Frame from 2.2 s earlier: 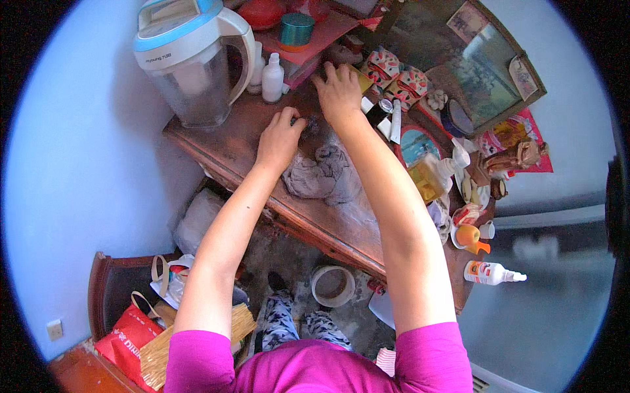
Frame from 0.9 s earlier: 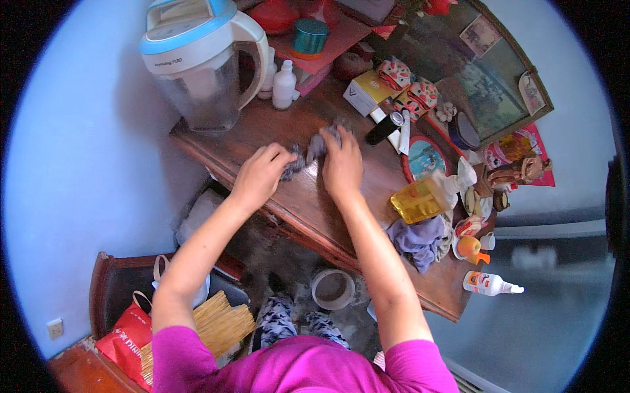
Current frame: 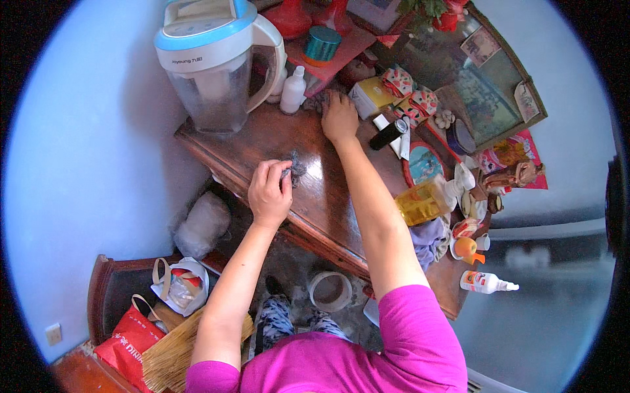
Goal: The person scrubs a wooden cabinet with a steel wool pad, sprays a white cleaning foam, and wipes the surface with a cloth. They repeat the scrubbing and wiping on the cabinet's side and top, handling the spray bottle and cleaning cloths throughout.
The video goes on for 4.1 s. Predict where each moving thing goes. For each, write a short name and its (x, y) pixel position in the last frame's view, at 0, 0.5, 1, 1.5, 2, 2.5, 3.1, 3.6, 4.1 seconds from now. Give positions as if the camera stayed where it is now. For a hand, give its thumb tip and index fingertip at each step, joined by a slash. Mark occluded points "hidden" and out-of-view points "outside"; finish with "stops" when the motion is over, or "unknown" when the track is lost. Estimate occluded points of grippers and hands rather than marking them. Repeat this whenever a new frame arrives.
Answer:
steel wool pad: (292, 169) (292, 170) (284, 170) (286, 169) (284, 171) (282, 169) (279, 169) (286, 170) (287, 172)
small grey cleaning cloth: (324, 99) (330, 163) (330, 145) (330, 145) (320, 114) (329, 164) (313, 147) (325, 129) (319, 99)
black bottle with silver cap: (389, 134) (389, 134) (379, 131) (376, 111) stops
left hand: (287, 174)/(287, 163) (281, 176)/(283, 164) (280, 174)/(282, 163) (279, 175)/(281, 164) (276, 173)/(278, 163) (273, 172)/(274, 162) (271, 172)/(273, 162) (277, 173)/(278, 164) (280, 177)/(283, 167)
right hand: (326, 106)/(332, 94) (336, 180)/(336, 157) (364, 136)/(392, 131) (356, 126)/(374, 123) (333, 129)/(329, 107) (317, 187)/(324, 163) (311, 168)/(314, 149) (321, 149)/(325, 129) (319, 107)/(326, 94)

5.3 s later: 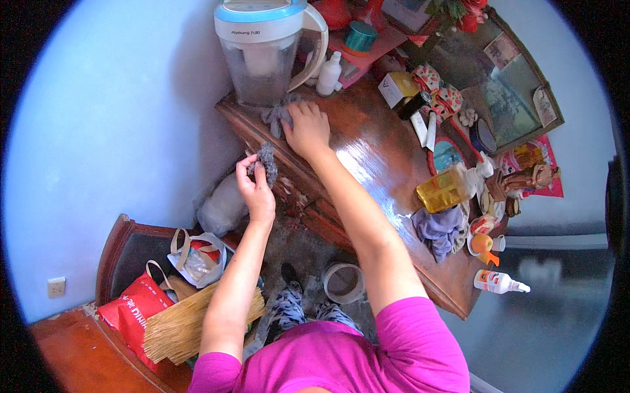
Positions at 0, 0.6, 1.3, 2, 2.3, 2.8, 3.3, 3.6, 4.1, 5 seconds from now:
steel wool pad: (265, 163) (239, 205) (251, 225) (253, 242) (260, 244) (253, 247) (260, 246) (258, 249) (268, 235) (298, 182)
small grey cleaning cloth: (282, 115) (283, 121) (399, 133) (366, 132) (328, 140) (290, 148) (360, 212) (301, 154) (331, 186) (331, 142)
left hand: (257, 164)/(255, 159) (233, 199)/(231, 195) (241, 220)/(241, 215) (245, 238)/(245, 234) (250, 240)/(249, 236) (246, 245)/(245, 240) (253, 245)/(251, 240) (253, 246)/(247, 239) (263, 235)/(255, 223) (299, 182)/(282, 177)
right hand: (289, 126)/(292, 111) (282, 125)/(297, 118) (400, 142)/(411, 138) (363, 132)/(377, 121) (331, 147)/(335, 132) (290, 162)/(284, 144) (363, 218)/(356, 206) (302, 172)/(293, 163) (336, 196)/(321, 187) (319, 145)/(325, 133)

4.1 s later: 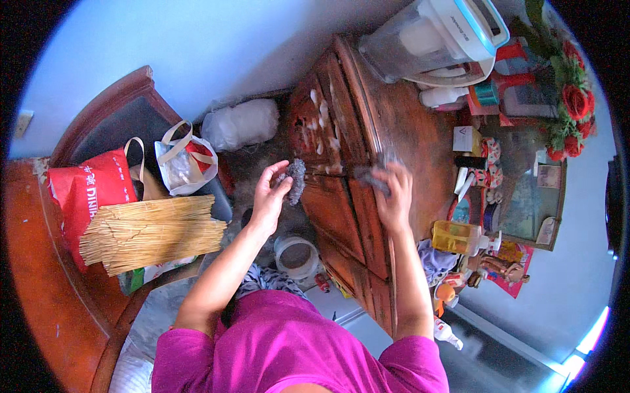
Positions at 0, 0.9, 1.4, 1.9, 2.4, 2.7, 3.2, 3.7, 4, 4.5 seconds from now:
steel wool pad: (294, 181) (354, 152) (355, 145) (343, 122) (331, 110) (324, 112) (329, 64) (324, 63) (340, 94) (315, 70)
small grey cleaning cloth: (377, 174) (401, 140) (402, 141) (401, 142) (401, 140) (401, 142) (400, 142) (399, 140) (405, 145) (404, 143)
left hand: (291, 178)/(287, 161) (355, 152)/(343, 138) (352, 143)/(350, 134) (340, 118)/(333, 113) (345, 116)/(342, 120) (330, 107)/(324, 109) (333, 72)/(326, 63) (325, 69)/(317, 64) (333, 98)/(328, 90) (318, 83)/(309, 76)
right hand: (378, 186)/(376, 171) (396, 137)/(406, 131) (397, 139)/(407, 132) stops

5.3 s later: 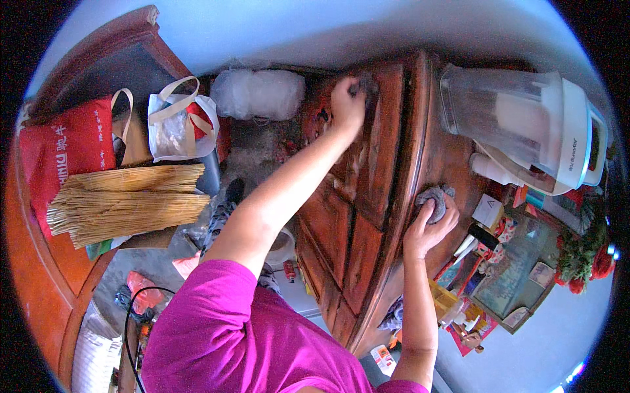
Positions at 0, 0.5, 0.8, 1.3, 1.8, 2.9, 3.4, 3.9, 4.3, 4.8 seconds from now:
steel wool pad: (365, 86) (387, 94) (396, 83) (372, 94) (394, 111) (374, 97) (390, 84) (384, 80) (409, 77) (371, 79)
left hand: (367, 100)/(364, 90) (381, 100)/(380, 89) (389, 95)/(387, 83) (375, 91)/(370, 90) (386, 102)/(385, 97) (374, 91)/(373, 84) (384, 90)/(385, 82) (386, 77)/(388, 68) (398, 72)/(399, 65) (375, 73)/(379, 67)

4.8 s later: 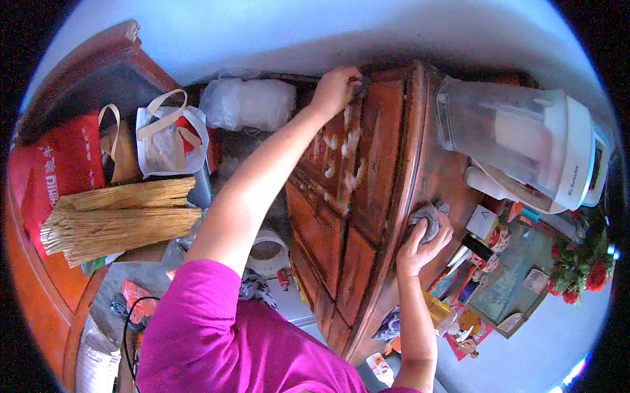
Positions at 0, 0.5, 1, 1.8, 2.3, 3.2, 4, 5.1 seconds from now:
steel wool pad: (359, 86) (400, 83) (355, 88) (375, 131) (364, 147) (361, 185) (366, 191) (361, 229)
left hand: (364, 80)/(368, 74) (387, 77)/(393, 70) (351, 83)/(360, 75) (367, 132)/(370, 123) (356, 149)/(362, 137) (353, 186)/(360, 175) (357, 187)/(362, 180) (357, 228)/(357, 224)

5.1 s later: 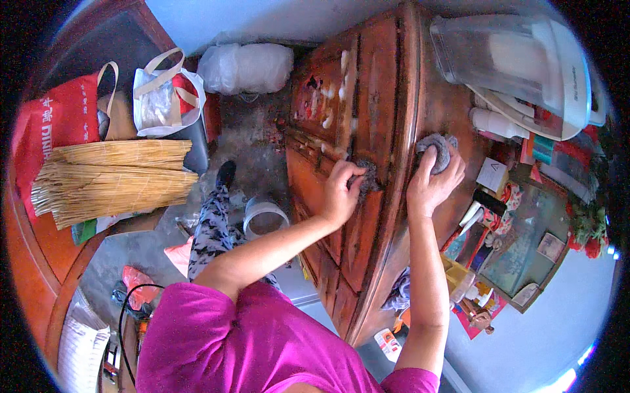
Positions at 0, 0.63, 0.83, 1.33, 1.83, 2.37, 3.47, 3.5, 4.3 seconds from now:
steel wool pad: (365, 177) (375, 166) (375, 165) (367, 176) (357, 161) (354, 164) (373, 205) (374, 205) (371, 221)
small grey cleaning cloth: (435, 151) (436, 142) (436, 142) (436, 145) (434, 137) stops
left hand: (360, 177)/(360, 171) (364, 160)/(367, 156) (362, 161)/(364, 155) (356, 165)/(359, 163) (354, 166)/(359, 165) (354, 167)/(362, 167) (374, 198)/(374, 195) (374, 195)/(374, 193) (371, 209)/(371, 206)
right hand: (430, 147)/(445, 143) (431, 139)/(448, 136) stops

